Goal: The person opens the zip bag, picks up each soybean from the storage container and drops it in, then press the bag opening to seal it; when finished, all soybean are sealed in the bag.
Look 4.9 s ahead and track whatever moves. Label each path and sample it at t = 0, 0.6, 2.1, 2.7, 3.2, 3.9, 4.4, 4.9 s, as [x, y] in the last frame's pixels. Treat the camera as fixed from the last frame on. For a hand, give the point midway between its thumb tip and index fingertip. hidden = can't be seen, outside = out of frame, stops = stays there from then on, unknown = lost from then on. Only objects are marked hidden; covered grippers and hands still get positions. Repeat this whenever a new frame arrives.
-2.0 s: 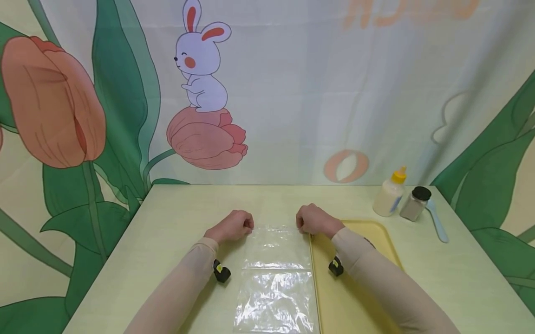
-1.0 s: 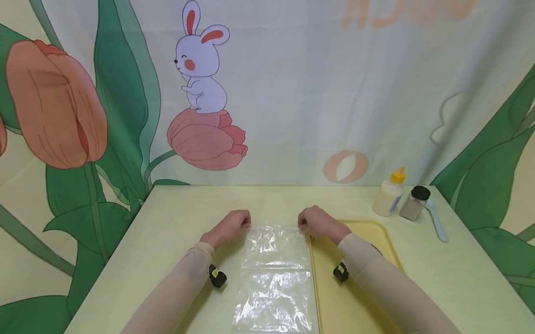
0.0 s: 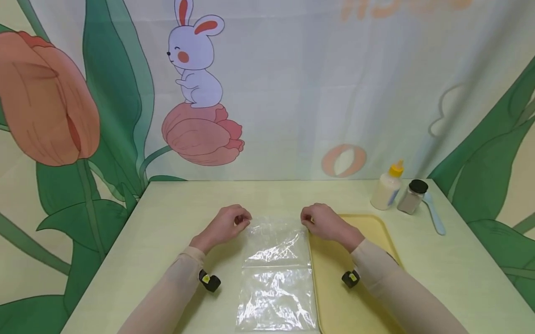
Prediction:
clear plastic zip bag: [277, 273] [277, 275] [274, 288] stops
left hand: [252, 217] [252, 222] [249, 238] stops
right hand: [300, 218] [303, 222] [304, 236] [303, 237] [290, 234] [280, 235] stops

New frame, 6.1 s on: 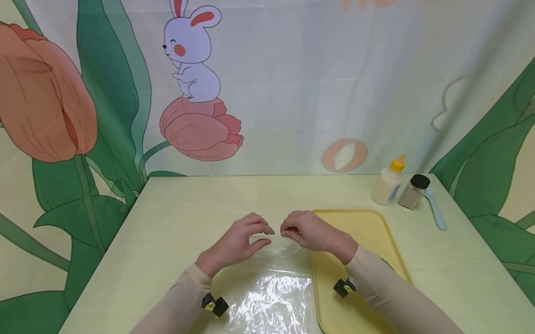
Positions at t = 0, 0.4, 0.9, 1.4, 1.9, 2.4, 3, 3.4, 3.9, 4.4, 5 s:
clear plastic zip bag: [272, 284] [272, 282] [273, 282] [274, 283] [273, 284] [273, 283] [273, 281] [273, 280] [273, 278] [273, 277] [269, 267]
left hand: [272, 234] [278, 236] [278, 235] [279, 235] [279, 238] [279, 243] [280, 249] [281, 254] [281, 260] [282, 259] [279, 241]
right hand: [281, 230] [282, 230] [283, 230] [284, 231] [283, 228] [283, 225] [285, 221] [286, 218] [291, 215] [291, 213] [287, 215]

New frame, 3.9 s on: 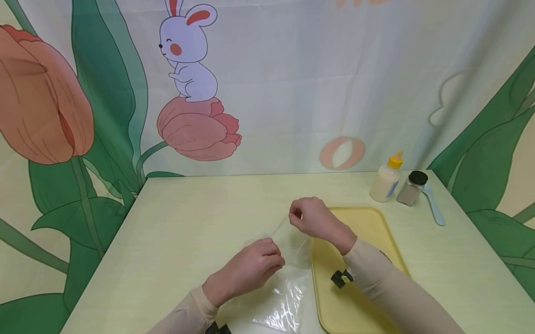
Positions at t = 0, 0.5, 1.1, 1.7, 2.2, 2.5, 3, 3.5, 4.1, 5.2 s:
clear plastic zip bag: [273, 276] [274, 276] [269, 265] [268, 263] [269, 264] [269, 264] [269, 266] [270, 266] [274, 266] [274, 271]
left hand: [281, 258] [282, 257] [278, 239] [270, 218] [272, 222] [274, 221] [274, 223] [272, 224] [267, 224] [269, 228]
right hand: [290, 213] [291, 211] [287, 213] [287, 214] [287, 215] [286, 215] [287, 215] [287, 212] [295, 207] [306, 216]

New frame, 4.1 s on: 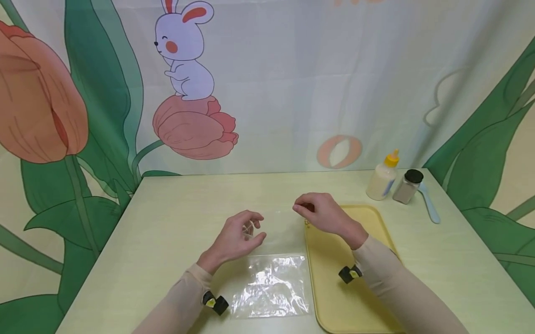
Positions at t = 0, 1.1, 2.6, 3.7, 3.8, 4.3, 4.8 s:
small yellow soybean: hidden hidden [307, 223] [307, 220] [307, 219] [304, 211] [298, 208]
right hand: [292, 206] [303, 215] [307, 223] [306, 216] [305, 215] [303, 208] [298, 205]

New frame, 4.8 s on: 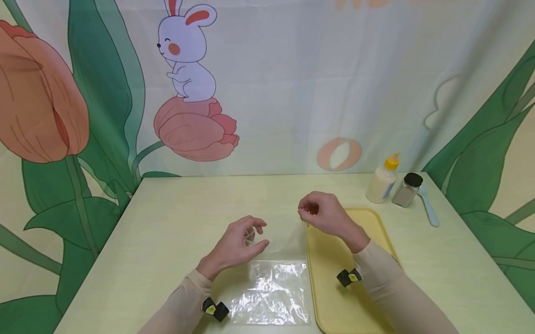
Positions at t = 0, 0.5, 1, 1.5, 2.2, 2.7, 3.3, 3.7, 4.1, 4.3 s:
small yellow soybean: [298, 211] [293, 213] [285, 220] [282, 222] hidden hidden hidden hidden hidden hidden
right hand: [298, 207] [293, 210] [286, 217] [283, 219] [287, 214] [292, 209] [298, 209] [300, 211] [302, 214] [302, 215]

